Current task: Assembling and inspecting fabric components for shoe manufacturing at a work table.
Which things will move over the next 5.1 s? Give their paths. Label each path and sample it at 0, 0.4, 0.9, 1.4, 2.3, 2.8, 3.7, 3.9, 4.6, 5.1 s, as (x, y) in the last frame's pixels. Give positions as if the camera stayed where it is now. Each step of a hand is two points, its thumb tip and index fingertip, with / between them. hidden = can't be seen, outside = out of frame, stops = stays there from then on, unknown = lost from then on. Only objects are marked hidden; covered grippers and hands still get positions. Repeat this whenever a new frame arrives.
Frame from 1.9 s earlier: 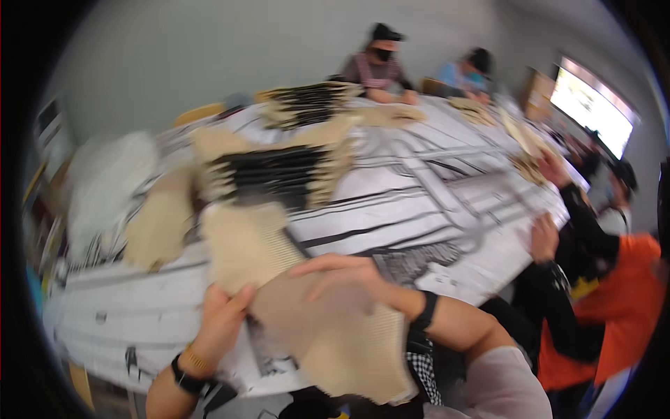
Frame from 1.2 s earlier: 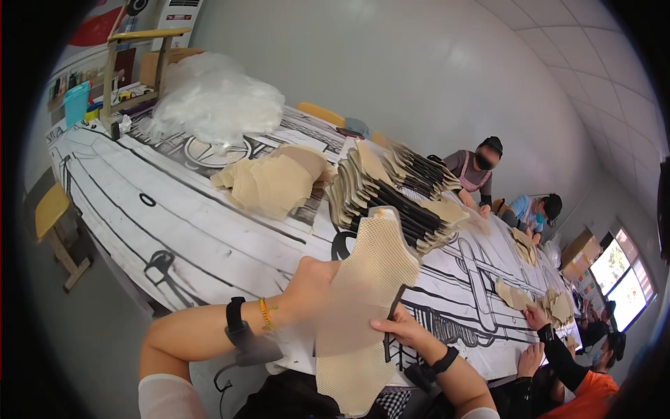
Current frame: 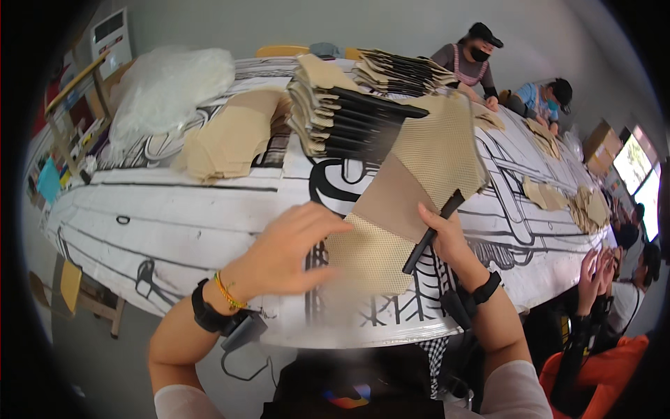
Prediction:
beige mesh shoe panel with lining and black trim: (396, 201) (397, 202) (391, 215) (391, 214) (390, 220) (404, 227) (374, 222) stops
left hand: (337, 272)/(344, 225) (325, 276)/(351, 235) (336, 287)/(353, 278) (324, 231)/(322, 236) (339, 284)/(359, 278) (345, 297)/(360, 288) (336, 306)/(351, 286) (345, 298)/(354, 277) (360, 335)/(370, 296) (372, 347)/(393, 304)
right hand: (419, 205)/(415, 187) (422, 199)/(405, 191) (413, 210)/(399, 197) (405, 244)/(398, 221) (414, 232)/(413, 216) (430, 249)/(434, 222) (408, 239)/(401, 211) (402, 246)/(394, 197) (388, 244)/(390, 209) (394, 241)/(390, 209)

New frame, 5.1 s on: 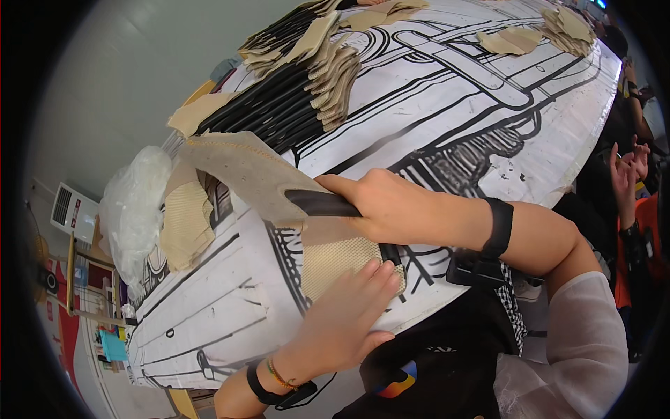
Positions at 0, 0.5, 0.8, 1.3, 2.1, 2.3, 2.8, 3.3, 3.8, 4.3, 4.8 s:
beige mesh shoe panel with lining and black trim: (314, 218) (335, 210) (319, 214) (330, 213) (324, 213) (325, 214) (328, 215) (332, 210) (339, 210) stops
left hand: (393, 337)/(394, 280) (398, 342)/(402, 271) (356, 291)/(338, 242) (376, 319)/(369, 261) (382, 341)/(369, 275) (379, 337)/(370, 267) unknown
right hand: (351, 218)/(326, 187) (341, 205)/(327, 179) (326, 212)/(324, 198) (335, 209)/(346, 202) (335, 214)/(344, 200) (333, 213)/(342, 200) (335, 211)/(348, 201) (344, 196)/(357, 182) (418, 190)/(413, 182) (526, 184)/(580, 136) unknown

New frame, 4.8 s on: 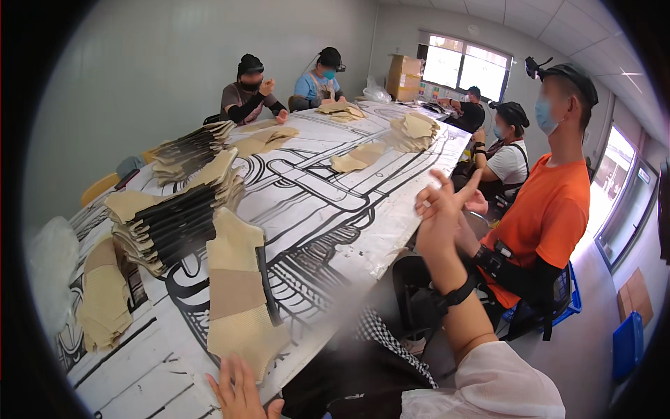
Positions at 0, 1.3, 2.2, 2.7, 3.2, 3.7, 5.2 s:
left hand: (279, 402)/(244, 363) (285, 410)/(255, 367) (270, 411)/(236, 381) (136, 403)/(138, 404) (139, 339)/(141, 323) (213, 385)/(215, 380) (148, 394)/(135, 381)
right hand: (437, 189)/(476, 168) (389, 242)/(433, 205) (451, 164)/(436, 153) (359, 221)/(355, 207) outside (358, 365)/(354, 361) (380, 230)/(378, 203)

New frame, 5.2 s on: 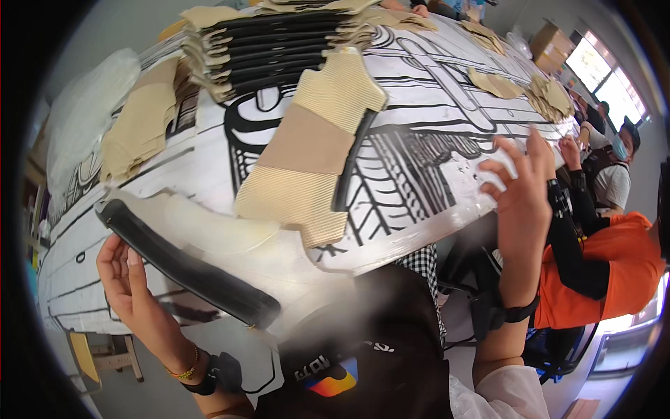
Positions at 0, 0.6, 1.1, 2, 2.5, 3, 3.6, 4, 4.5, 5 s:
beige mesh shoe panel with lining and black trim: (311, 144) (311, 144) (311, 144) outside (265, 11) stops
white shoe lining with black padded strip: (215, 262) (196, 294) (144, 204) stops
left hand: (128, 252)/(119, 231) (113, 283)/(114, 270) (197, 272)/(184, 231) (223, 264)/(196, 235) (235, 271)/(208, 243) (230, 264)/(207, 239) (237, 272)/(218, 254) (240, 260)/(219, 240) (240, 266)/(217, 247) (238, 264)/(212, 240)
right hand: (528, 161)/(526, 130) (403, 194)/(388, 186) (388, 125)/(385, 117) outside outside/(295, 9) (276, 24)/(262, 47) (231, 413)/(218, 413) outside outside (140, 310)/(167, 336)

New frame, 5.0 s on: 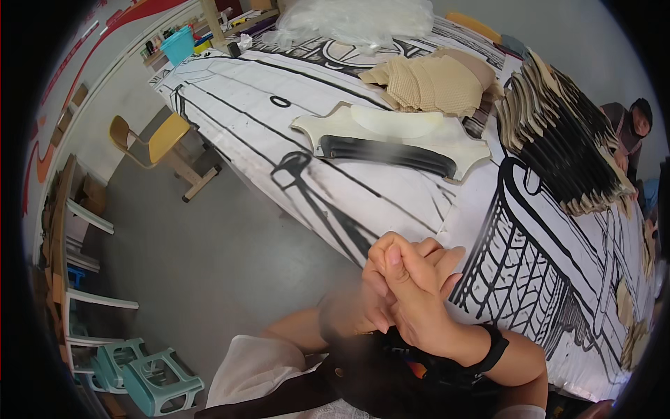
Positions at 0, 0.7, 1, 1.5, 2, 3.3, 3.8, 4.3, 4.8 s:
white shoe lining with black padded strip: (390, 142) (390, 142) (390, 142) (390, 142) (390, 142) (498, 265) (504, 274) (530, 263) (530, 263)
left hand: (455, 277)/(464, 250) (448, 282)/(459, 251) (436, 280)/(455, 260) (316, 150)/(330, 138) unknown
right hand: (397, 243)/(375, 272) (347, 284)/(322, 275) (358, 333)/(341, 326) (460, 290)/(453, 273) (453, 287)/(471, 254) (529, 299)/(539, 265) (541, 282)/(531, 250) (568, 266)/(571, 244) (567, 313)/(578, 300)

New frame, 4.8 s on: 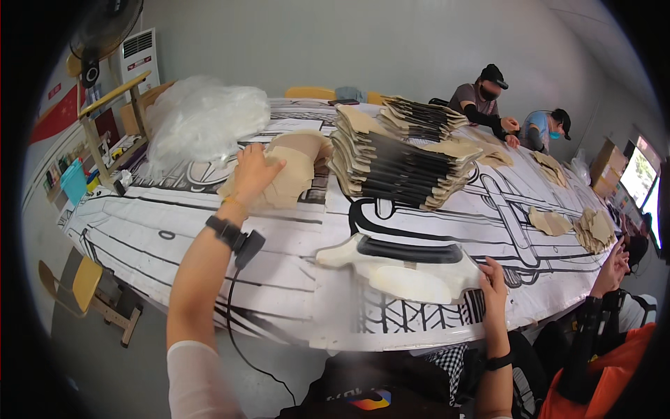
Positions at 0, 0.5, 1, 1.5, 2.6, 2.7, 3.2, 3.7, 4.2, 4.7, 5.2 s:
beige mesh shoe panel with tan center band: (285, 166) (285, 165) (284, 181) (288, 195) (370, 249) (379, 255) (387, 264) (424, 238) (410, 234) (407, 260) (410, 270)
left hand: (282, 165)/(265, 150) (286, 160)/(278, 146) (253, 183)/(258, 168) (269, 202)/(267, 189) (358, 220)/(360, 209) (372, 235)/(375, 228) (389, 259)/(382, 249) (386, 245)/(382, 231) (394, 258)/(380, 234) (384, 267)/(374, 240) (382, 282)/(381, 250)
right hand: (482, 277)/(487, 261) (488, 274)/(489, 265) (470, 259)/(471, 263) (453, 224)/(457, 234) (406, 287)/(403, 255) (417, 296)/(411, 256) (417, 270)/(411, 245) (461, 239)/(454, 221) (457, 255)/(464, 230) (450, 274)/(446, 264) (434, 274)/(444, 273)

